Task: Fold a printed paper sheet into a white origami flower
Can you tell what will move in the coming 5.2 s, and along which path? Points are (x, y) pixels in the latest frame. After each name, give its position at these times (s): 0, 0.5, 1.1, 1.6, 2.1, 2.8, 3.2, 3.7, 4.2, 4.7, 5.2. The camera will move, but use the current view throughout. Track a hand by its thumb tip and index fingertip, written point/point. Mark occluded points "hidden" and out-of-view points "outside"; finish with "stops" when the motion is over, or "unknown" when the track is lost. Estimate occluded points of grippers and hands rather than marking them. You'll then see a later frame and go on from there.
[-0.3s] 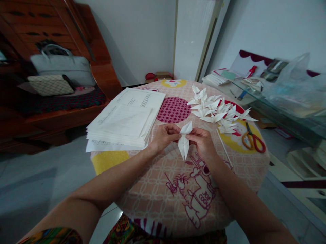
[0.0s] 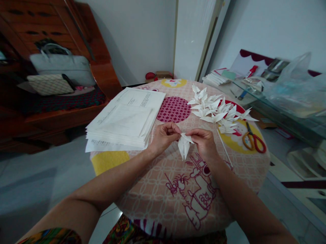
white folded paper flower: (184, 143) (184, 142) (183, 143) (182, 146) (183, 147) (183, 144) (187, 141) (187, 138) (187, 136) (181, 136) (187, 135)

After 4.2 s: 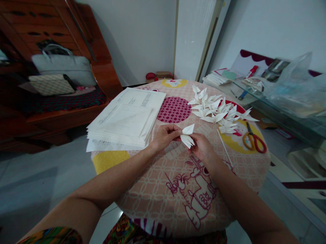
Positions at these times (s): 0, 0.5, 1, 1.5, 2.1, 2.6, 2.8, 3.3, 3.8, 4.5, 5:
white folded paper flower: (187, 136) (181, 136) (188, 135) (186, 137) (186, 137) (184, 136) (183, 136) (179, 135) (173, 135) (182, 127) (182, 129)
left hand: (185, 132)/(182, 134) (181, 130)/(178, 134) (185, 132)/(184, 132) (184, 138)/(184, 131) (185, 138)/(182, 131) (184, 135)/(180, 133) (182, 135)/(179, 133) (180, 133)/(178, 131) (175, 124)/(177, 129) (183, 131)/(182, 129) (186, 135)/(185, 132)
right hand: (187, 134)/(185, 138) (185, 134)/(184, 137) (186, 133)/(187, 137) (189, 137)/(187, 138) (188, 136)/(187, 138) (187, 134)/(186, 137) (184, 134)/(185, 136) (186, 140)/(182, 138) (182, 139)/(177, 137) (185, 136)/(182, 137) (187, 135)/(185, 139)

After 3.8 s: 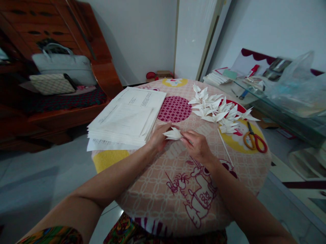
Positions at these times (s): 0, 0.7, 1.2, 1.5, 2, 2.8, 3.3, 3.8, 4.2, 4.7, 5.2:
white folded paper flower: (173, 134) (183, 126) (182, 128) (181, 128) (184, 127) (184, 130) (183, 135) (184, 133) (186, 133) (186, 133) (184, 133)
left hand: (175, 123)/(177, 128) (183, 130)/(182, 129) (186, 134)/(185, 131) (188, 137)/(186, 132) (186, 135)/(185, 133) (185, 137)/(180, 133) (182, 135)/(182, 134) (183, 135)/(182, 134) (184, 136)/(182, 136) (188, 138)/(182, 140) (188, 137)/(181, 140)
right hand: (182, 139)/(178, 137) (186, 135)/(182, 136) (188, 135)/(185, 139) (188, 135)/(186, 140) (186, 136)/(183, 128) (185, 138)/(188, 132) (188, 139)/(185, 136) (186, 137)/(185, 138) (186, 138)/(185, 140) (183, 141)/(185, 145) (179, 145)/(184, 147)

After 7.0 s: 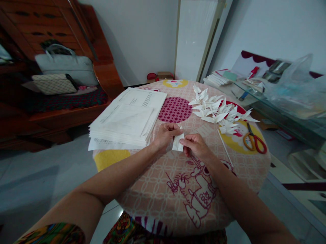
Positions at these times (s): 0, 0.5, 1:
white folded paper flower: (179, 140) (180, 138) (185, 127)
left hand: (185, 131)/(179, 134) (183, 127)/(180, 130) (187, 132)/(183, 129)
right hand: (179, 141)/(183, 148) (181, 140)/(185, 147) (185, 135)/(183, 135)

